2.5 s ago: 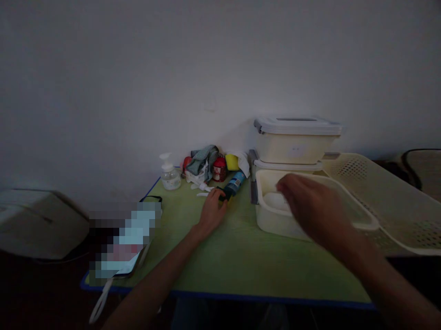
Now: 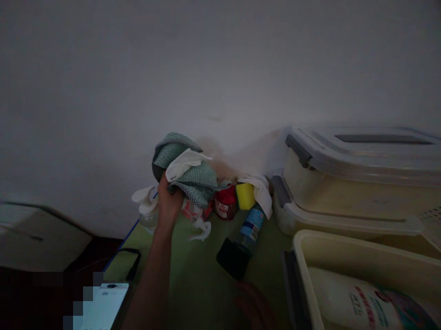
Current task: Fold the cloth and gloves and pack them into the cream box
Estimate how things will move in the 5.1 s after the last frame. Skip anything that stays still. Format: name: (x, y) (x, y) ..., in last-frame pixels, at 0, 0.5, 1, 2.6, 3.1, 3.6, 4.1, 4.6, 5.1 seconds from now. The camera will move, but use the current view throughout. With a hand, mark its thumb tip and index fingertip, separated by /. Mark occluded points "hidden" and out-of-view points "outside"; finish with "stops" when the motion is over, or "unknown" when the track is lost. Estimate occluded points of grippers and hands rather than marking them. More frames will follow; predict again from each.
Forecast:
green woven cloth: (172, 148) (183, 198) (194, 248) (178, 185) (204, 264) outside (221, 302) (209, 310) (209, 310)
green woven cloth: (198, 182) (208, 208) (218, 232) (230, 262) (230, 262) (230, 262) (230, 262) (230, 262) (228, 242)
white rubber glove: (183, 164) hidden hidden (190, 283) stops

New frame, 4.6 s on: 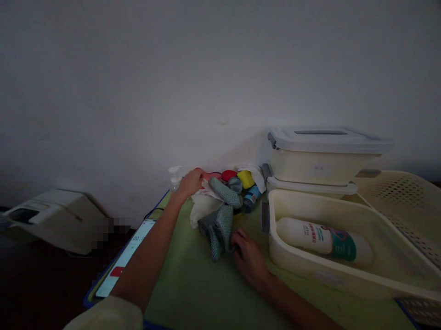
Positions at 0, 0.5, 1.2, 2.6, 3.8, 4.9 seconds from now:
green woven cloth: (227, 192) (229, 194) (215, 153) (212, 175) stops
yellow and green sponge: (229, 206) (229, 206) (229, 206) (237, 197) (231, 214) (224, 209)
left hand: (206, 176)/(206, 174) (223, 203)/(224, 190) (206, 165)/(204, 163) (233, 205)/(231, 199) (241, 232)/(227, 205) (228, 214)/(226, 201)
right hand: (240, 250)/(231, 250) (237, 252)/(229, 248) (235, 253)/(227, 249) (228, 255)/(219, 234) (243, 223)/(243, 212) (238, 227)/(241, 218)

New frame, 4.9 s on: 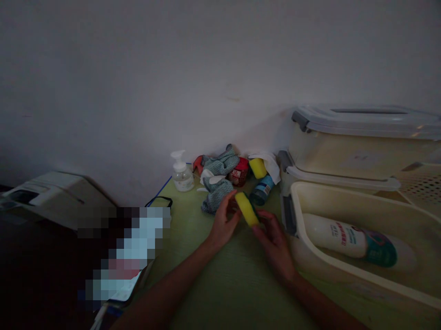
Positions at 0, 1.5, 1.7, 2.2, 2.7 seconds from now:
yellow and green sponge: (247, 208) (249, 211) (248, 212) (248, 220) (259, 217)
left hand: (242, 208)/(238, 193) (250, 222)/(241, 204) (248, 223)/(240, 198) (239, 221)/(239, 196) (245, 218)/(251, 203)
right hand: (253, 224)/(255, 213) (257, 230)/(256, 229) (257, 230)/(256, 229) (252, 231)/(256, 212) (252, 230)/(253, 210)

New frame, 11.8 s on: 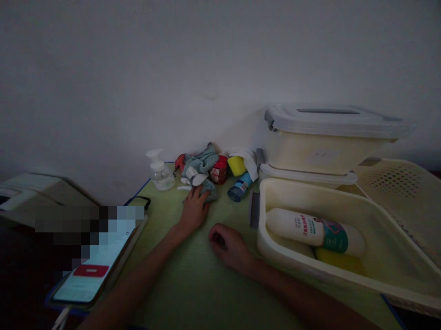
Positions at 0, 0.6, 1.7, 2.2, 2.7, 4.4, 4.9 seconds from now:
green woven cloth: (205, 190) (210, 205) (195, 207) (195, 207) (195, 207) (191, 179) (187, 197)
white rubber glove: (195, 177) (195, 177) (189, 188) (193, 192) (199, 199) (223, 242) (220, 236)
left hand: (206, 202)/(209, 190) (217, 212)/(216, 187) (192, 183)/(191, 184) unknown
right hand: (214, 241)/(210, 241) (214, 239)/(210, 240) (214, 238)/(208, 236) (216, 237)/(208, 231) (214, 236)/(208, 226) (221, 219)/(221, 227) (219, 223)/(216, 220)

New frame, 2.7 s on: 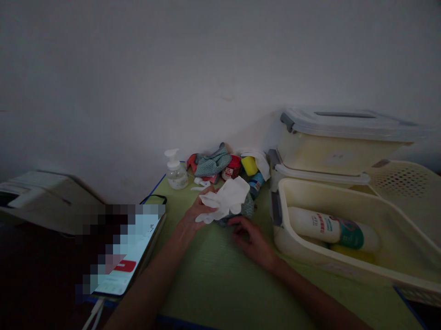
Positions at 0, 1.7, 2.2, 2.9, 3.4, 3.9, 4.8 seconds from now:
green woven cloth: (243, 209) (214, 180) (216, 197) (216, 197) (216, 197) (223, 205) (230, 222)
white rubber glove: (224, 199) (245, 240) (242, 235) (243, 239) (232, 218) (251, 150) (251, 150)
left hand: (221, 204)/(216, 195) (215, 194)/(212, 182) (246, 233)/(251, 206) (249, 240)/(246, 227) (236, 199)/(220, 207) (225, 194)/(220, 175) (232, 209)/(233, 214)
right hand: (235, 235)/(229, 225) (244, 219)/(242, 226) (243, 222)/(236, 219) (237, 227)/(240, 232) (260, 209)/(244, 218) (251, 213)/(242, 213) (234, 228)/(237, 228)

